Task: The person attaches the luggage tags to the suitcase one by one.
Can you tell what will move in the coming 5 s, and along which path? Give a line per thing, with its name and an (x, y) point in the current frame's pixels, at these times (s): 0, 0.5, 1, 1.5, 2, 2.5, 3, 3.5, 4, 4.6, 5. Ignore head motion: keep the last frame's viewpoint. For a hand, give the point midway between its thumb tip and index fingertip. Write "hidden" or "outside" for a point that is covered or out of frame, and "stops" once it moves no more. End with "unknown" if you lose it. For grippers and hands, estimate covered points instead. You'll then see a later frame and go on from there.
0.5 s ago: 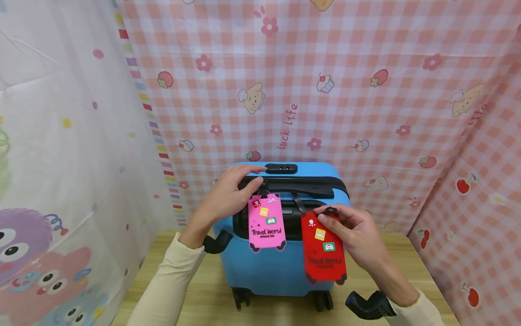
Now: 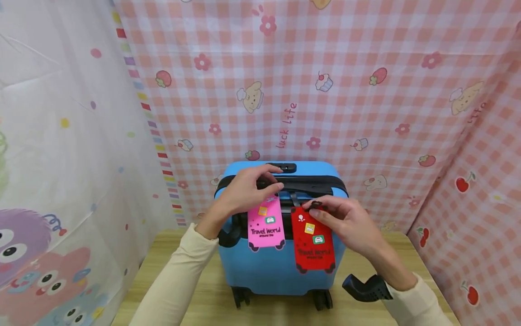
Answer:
red luggage tag: (313, 238) (309, 230) (304, 227) (301, 223) (300, 223) stops
right hand: (303, 207) (298, 202) (295, 201) (290, 198) (293, 196) (289, 194) (293, 191) (290, 185) (293, 180) stops

